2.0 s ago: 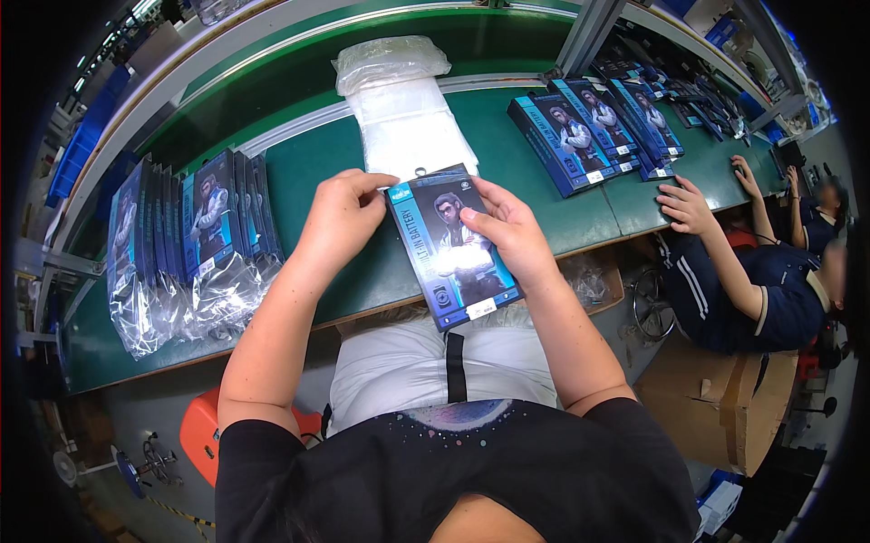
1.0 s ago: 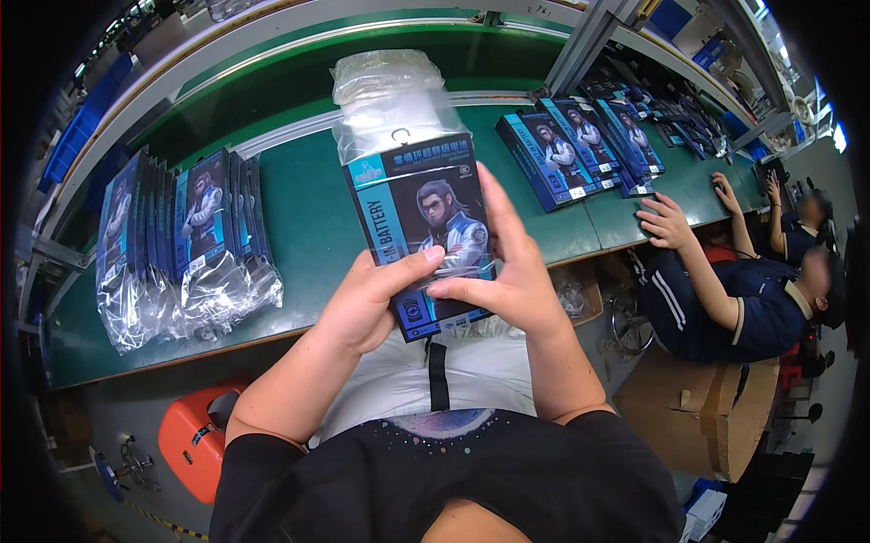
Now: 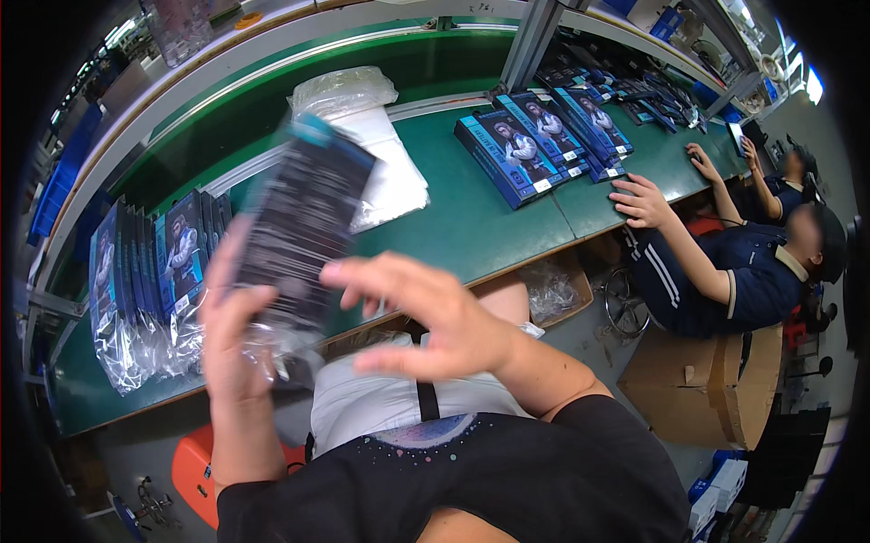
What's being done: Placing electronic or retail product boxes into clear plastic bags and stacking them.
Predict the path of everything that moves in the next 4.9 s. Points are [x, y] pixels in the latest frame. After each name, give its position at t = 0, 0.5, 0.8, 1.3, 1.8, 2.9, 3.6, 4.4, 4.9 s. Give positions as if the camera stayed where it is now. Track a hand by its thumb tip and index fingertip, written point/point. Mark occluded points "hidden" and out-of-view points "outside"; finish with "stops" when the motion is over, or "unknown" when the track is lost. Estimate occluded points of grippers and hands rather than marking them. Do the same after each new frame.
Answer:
blue battery box: [302, 224] [175, 259] [171, 261] [171, 261] [171, 261] [171, 261] [171, 261] hidden hidden
blue battery box: [510, 152] [497, 149] [471, 168] [453, 236] [401, 265] [373, 301] [445, 268] [164, 244] [162, 246]
blue battery box: hidden hidden [499, 157] [499, 157] [499, 157] [499, 157] [499, 157] [499, 157] [463, 195]
clear plastic bag: [296, 247] [179, 280] [178, 282] [178, 282] [178, 282] [178, 282] [178, 282] hidden hidden
clear plastic bag: [386, 170] [386, 170] [360, 167] [355, 174] [365, 162] [332, 225] [431, 277] [170, 269] [168, 269]
left hand: [263, 296]/[260, 222] [238, 246]/[220, 203] [351, 224]/[356, 207] [343, 205]/[353, 187] [334, 215]/[338, 205] [324, 231]/[347, 226] [382, 260]/[416, 247] [194, 263]/[167, 234] [344, 241]/[352, 217]
right hand: [361, 365]/[332, 270] [486, 169]/[524, 134] [463, 197]/[506, 153] [458, 209]/[418, 229] [407, 228]/[379, 202] [390, 289]/[388, 277] [380, 333]/[353, 314] [439, 207]/[434, 194] [451, 231]/[481, 184]

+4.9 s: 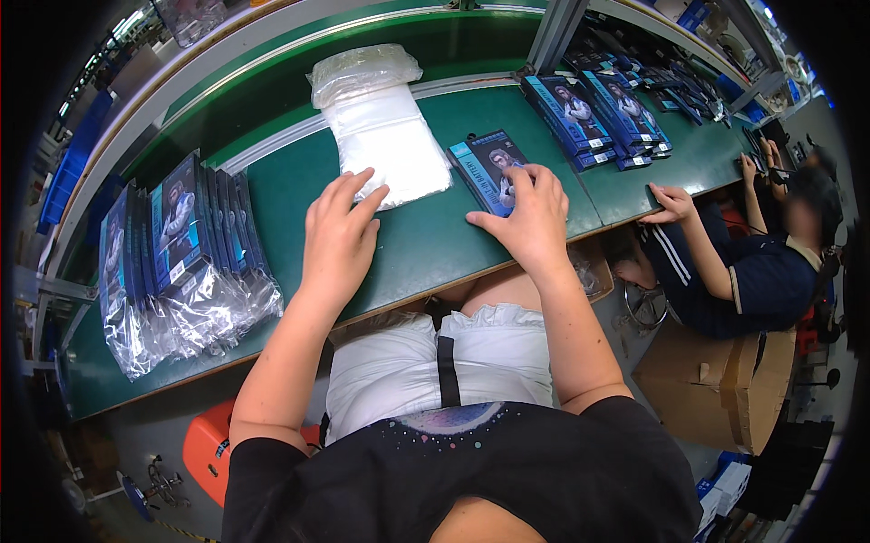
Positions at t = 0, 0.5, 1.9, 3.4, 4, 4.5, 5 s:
blue battery box: [496, 176] [504, 184] [432, 241] [443, 245] [158, 191] [175, 211] [172, 201]
clear plastic bag: [390, 149] [396, 151] [396, 143] [426, 253] [162, 213] [178, 233] [179, 223]
left hand: [371, 218]/[380, 194] [365, 198]/[379, 183] [363, 202]/[376, 179] [345, 244]/[368, 204] [155, 241]/[141, 216] [199, 219]/[177, 206] [327, 232]/[325, 197]
right hand: [481, 213]/[513, 167] [511, 187]/[506, 162] [437, 214]/[441, 174] [382, 325]/[366, 243] [479, 220]/[477, 202] [491, 220]/[486, 211] [649, 140]/[670, 144]

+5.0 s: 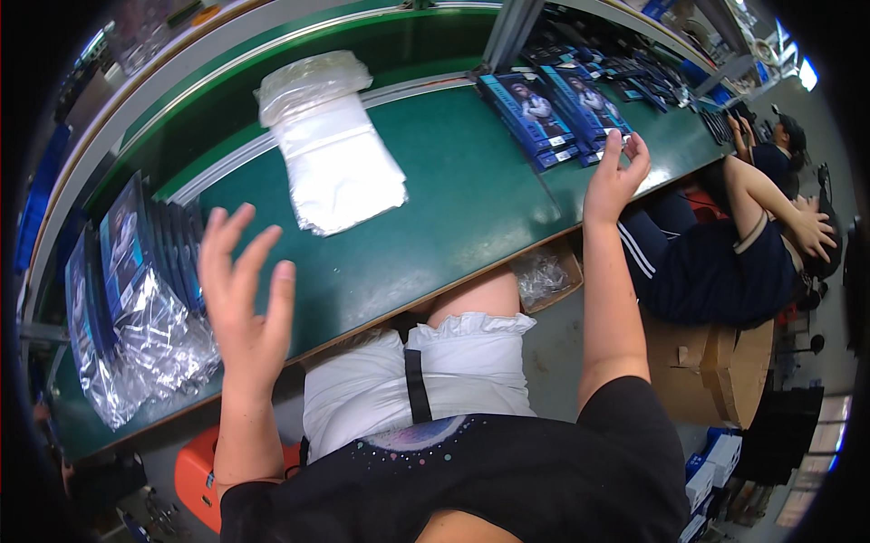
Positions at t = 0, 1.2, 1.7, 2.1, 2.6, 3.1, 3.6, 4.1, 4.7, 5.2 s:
blue battery box: [587, 103] [530, 113] [522, 113] [526, 161] [420, 277] [386, 271] [388, 266] [387, 300] [342, 295] [441, 302]
clear plastic bag: [340, 170] [340, 170] [336, 165] [335, 174] [333, 177] [332, 165] [329, 170] [330, 194] [285, 239] [420, 334]
left hand: [274, 271]/[267, 235] [333, 279]/[304, 237] [325, 226]/[337, 204] [310, 229]/[324, 210] [313, 217]/[320, 199] [308, 206]/[309, 199] [312, 231]/[321, 214] [317, 261]/[306, 237] [296, 246]/[326, 233] [362, 291]/[423, 293]
right hand: [610, 132]/[631, 133] [578, 131]/[595, 128] [496, 123]/[543, 95] [588, 150]/[500, 132] [433, 239]/[397, 221] [385, 235]/[363, 204] [387, 237]/[405, 186] [396, 276]/[398, 216] [389, 354]/[373, 231] [433, 327]/[416, 317]

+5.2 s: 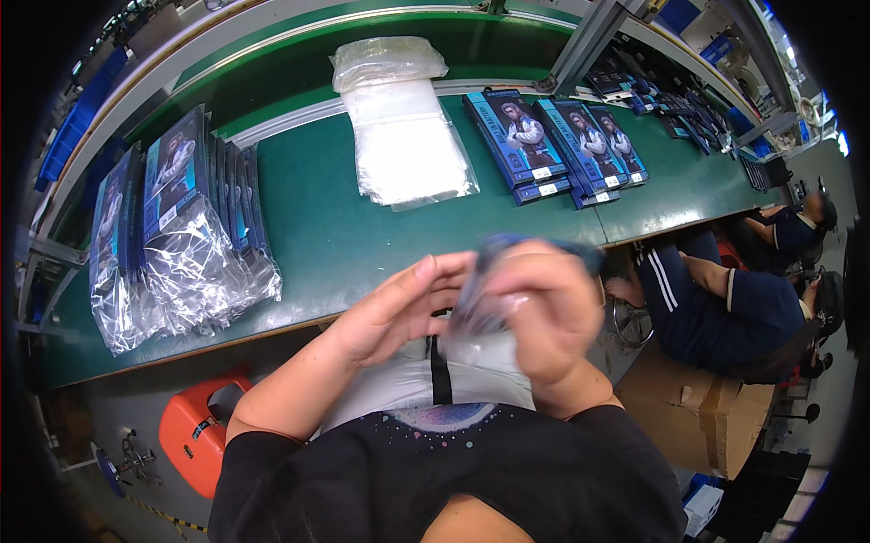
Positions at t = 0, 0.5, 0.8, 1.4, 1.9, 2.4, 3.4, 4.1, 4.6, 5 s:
blue battery box: [523, 265] [337, 171] [305, 179] stops
blue battery box: [517, 136] [517, 136] [517, 136] [501, 149] [520, 160] [489, 257] [461, 290] [455, 275] [449, 268] [446, 271]
clear plastic bag: [496, 292] [336, 188] [304, 197] stops
clear plastic bag: [411, 152] [411, 152] [411, 152] [413, 147] [401, 143] [403, 153] [409, 165] [423, 157] [423, 156] [425, 164]
left hand: [428, 253]/[478, 271] [350, 215]/[322, 174] [364, 213]/[342, 171] [392, 196]/[408, 177] [409, 198]/[411, 180] [403, 208]/[408, 198] [393, 211]/[395, 205] [395, 218]/[411, 199] [386, 231]/[386, 205] [395, 237]/[399, 249]
right hand: [495, 296]/[486, 281] [409, 304]/[397, 260] [498, 177]/[506, 149] [480, 187]/[511, 135] [498, 185]/[535, 149] [497, 222]/[442, 236] [476, 251]/[457, 227] [480, 251]/[488, 208] [468, 254]/[479, 219] [467, 258]/[474, 228]

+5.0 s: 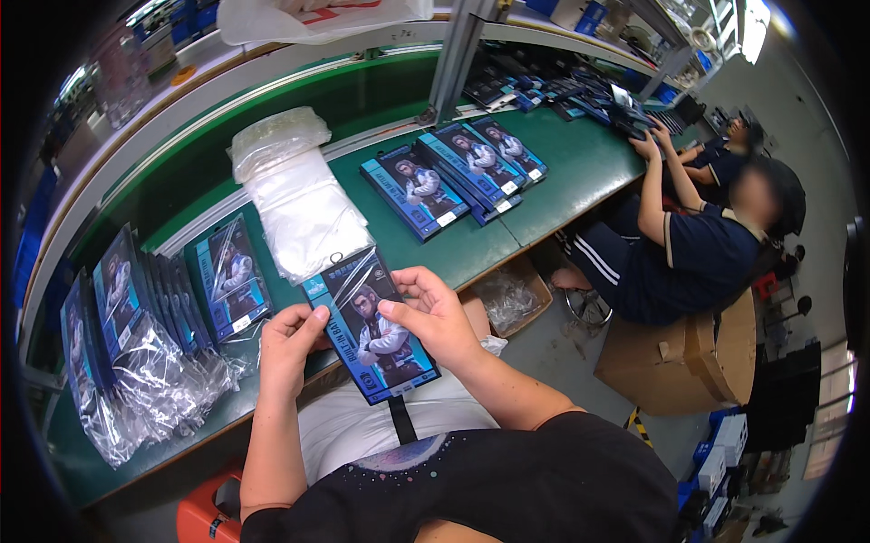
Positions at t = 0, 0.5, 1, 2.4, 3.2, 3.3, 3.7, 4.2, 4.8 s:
blue battery box: [370, 326] [322, 327] [557, 327] [223, 265] stops
blue battery box: [415, 190] [415, 190] [415, 190] [401, 185] [434, 232] [439, 242] [369, 321] [374, 305] [360, 292]
clear plastic bag: [319, 238] [300, 291] [564, 337] [227, 281] stops
left hand: [318, 308]/[326, 317] [262, 285]/[283, 274] [375, 360]/[399, 357] [247, 313]/[220, 280] [298, 262]/[306, 252] [299, 257]/[304, 248] [303, 251]/[304, 243] [291, 254]/[294, 247] [278, 259]/[282, 246]
right hand: [383, 308]/[384, 279] [367, 387]/[346, 298] [459, 292]/[447, 297] [399, 218]/[419, 181] [450, 223]/[418, 221] [461, 219]/[404, 234] [377, 279]/[346, 259] [371, 272]/[353, 245] [358, 263]/[352, 219]

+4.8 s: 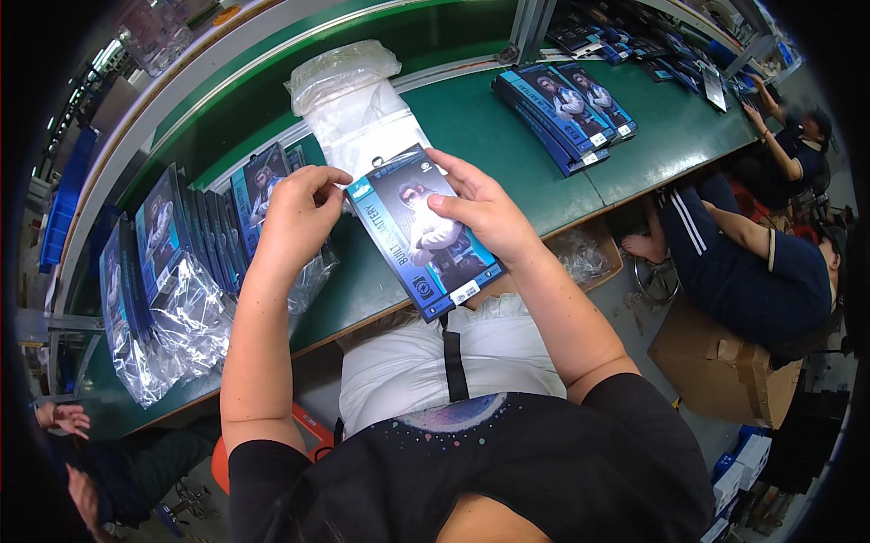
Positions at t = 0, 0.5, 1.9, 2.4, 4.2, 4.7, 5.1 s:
blue battery box: [427, 233] [425, 244] [481, 221] [403, 250] [243, 240] stops
blue battery box: [564, 107] [564, 107] [564, 107] [564, 107] [519, 216] [468, 291] [463, 297]
clear plastic bag: [374, 143] [384, 166] [471, 233] [393, 261] [246, 258] stops
clear plastic bag: hidden hidden [373, 149] [373, 149] [373, 174] [379, 169] [381, 164]
left hand: [337, 194]/[343, 180] [366, 222]/[372, 206] [401, 237]/[458, 253] [355, 299]/[362, 267] [393, 223]/[383, 204] [393, 222]/[389, 208] [398, 202]/[390, 198]
right hand: [427, 202]/[423, 155] [431, 212]/[429, 166] [428, 298]/[401, 282] [476, 182]/[473, 179] [543, 181]/[470, 196] [477, 254]/[447, 229] [472, 264]/[433, 238]

